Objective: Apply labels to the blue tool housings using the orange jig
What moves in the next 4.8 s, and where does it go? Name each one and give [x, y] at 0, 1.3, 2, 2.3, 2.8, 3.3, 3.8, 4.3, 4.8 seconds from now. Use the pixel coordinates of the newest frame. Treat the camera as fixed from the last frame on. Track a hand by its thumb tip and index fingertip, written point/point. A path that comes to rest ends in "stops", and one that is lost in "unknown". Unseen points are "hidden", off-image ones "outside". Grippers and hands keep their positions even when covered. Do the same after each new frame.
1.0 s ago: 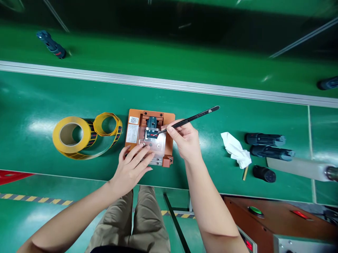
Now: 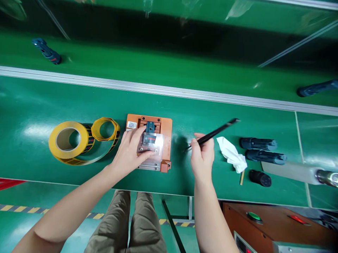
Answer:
black tweezers: [213, 134] [186, 134] stops
clear hinged lid of the orange jig: [151, 149] [146, 181] [148, 199] stops
blue tool housing: [149, 134] [149, 133] [175, 170] hidden hidden hidden hidden hidden hidden
left hand: [152, 152]/[147, 127] [138, 174]/[136, 155] [128, 169]/[128, 146] unknown
right hand: [194, 139]/[196, 134] [155, 148]/[145, 144] [167, 193]/[178, 161] unknown

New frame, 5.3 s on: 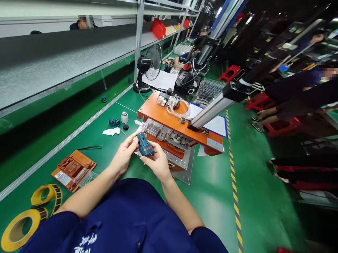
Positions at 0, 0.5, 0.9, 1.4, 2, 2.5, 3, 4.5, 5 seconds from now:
blue tool housing: [145, 145] [152, 146] [148, 147] [145, 147] [142, 149] [145, 163] [143, 164] [147, 167] [149, 168]
left hand: [139, 137]/[142, 132] [149, 142]/[150, 133] [148, 145]/[148, 135] [143, 145]/[143, 135] [142, 149]/[141, 139] [147, 168]/[147, 154] [146, 168]/[144, 159] unknown
right hand: [140, 157]/[145, 142] [148, 158]/[153, 144] [144, 159]/[150, 147] [138, 158]/[147, 145] [142, 159]/[145, 145] [147, 160]/[146, 153] [147, 161]/[147, 160] [148, 167]/[147, 163] [149, 167]/[149, 164]

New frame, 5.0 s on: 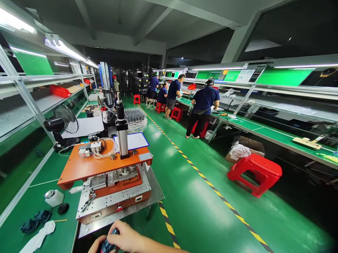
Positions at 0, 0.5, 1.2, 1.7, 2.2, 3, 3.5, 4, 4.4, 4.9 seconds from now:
blue tool housing: [110, 242] [109, 245] [112, 246] [110, 225] [115, 196] [126, 185] [131, 179] hidden hidden hidden
blue tool housing: hidden hidden hidden [128, 178] [130, 176] [154, 180] [126, 213] outside hidden hidden
right hand: [110, 241]/[109, 237] [110, 240]/[110, 236] [110, 236]/[112, 238] [126, 194]/[125, 189] [131, 177]/[130, 175] [154, 182]/[153, 184] unknown

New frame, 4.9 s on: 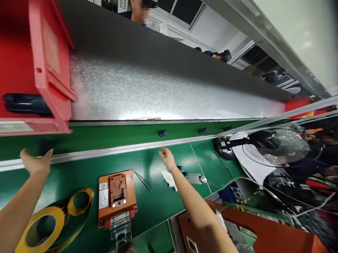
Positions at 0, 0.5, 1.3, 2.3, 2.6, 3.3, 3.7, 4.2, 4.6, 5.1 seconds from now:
black tweezers: [143, 181] [143, 181] [143, 181] [140, 180] [141, 179] [147, 179] [153, 180] [112, 183] [108, 182] [133, 179]
yellow label roll: [53, 225] [53, 225] [53, 225] [53, 225] [53, 225] [54, 219] [52, 230] [50, 233] [50, 233] [48, 227]
blue tool housing: [164, 133] [158, 136] [121, 199] [118, 190] stops
right hand: [160, 152]/[160, 149] [155, 138]/[156, 136] [123, 216]/[119, 191] [142, 187]/[145, 181] [143, 187]/[145, 181] [146, 186]/[149, 183] [147, 187]/[146, 182] [103, 190]/[103, 184] [100, 192]/[101, 186] [125, 187]/[126, 184]

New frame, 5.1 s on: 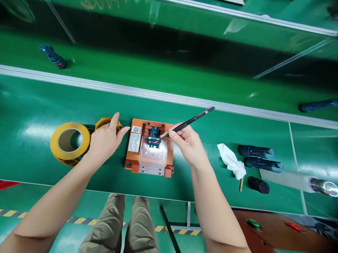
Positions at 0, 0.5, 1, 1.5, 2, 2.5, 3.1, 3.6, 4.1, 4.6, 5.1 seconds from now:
black tweezers: [186, 124] [187, 127] [189, 129] [190, 129] [189, 140] [194, 144] stops
clear hinged lid of the orange jig: [153, 155] [153, 155] [153, 155] [153, 155] [162, 181] [146, 187] [146, 187] [146, 187] hidden hidden hidden
blue tool housing: [154, 137] [154, 137] [154, 137] [154, 137] [154, 137] [154, 137] [153, 138] [171, 199] hidden hidden hidden
left hand: [127, 127]/[116, 113] [150, 175]/[156, 164] [150, 174]/[157, 163] [149, 171]/[158, 152] [153, 180]/[159, 182] [142, 188]/[143, 173] [140, 185]/[142, 170] [140, 187]/[140, 173] unknown
right hand: [170, 132]/[170, 130] [172, 135]/[171, 133] [172, 136]/[171, 134] [172, 135]/[172, 132] [188, 147]/[188, 141] [163, 156]/[152, 150] [152, 149]/[157, 136] [164, 229]/[178, 202] unknown

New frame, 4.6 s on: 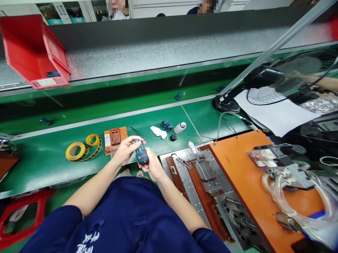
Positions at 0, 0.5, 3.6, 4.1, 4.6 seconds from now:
blue tool housing: [141, 153] [132, 144] [174, 212] [174, 215] [172, 210]
left hand: [141, 143]/[143, 140] [139, 133]/[137, 138] unknown

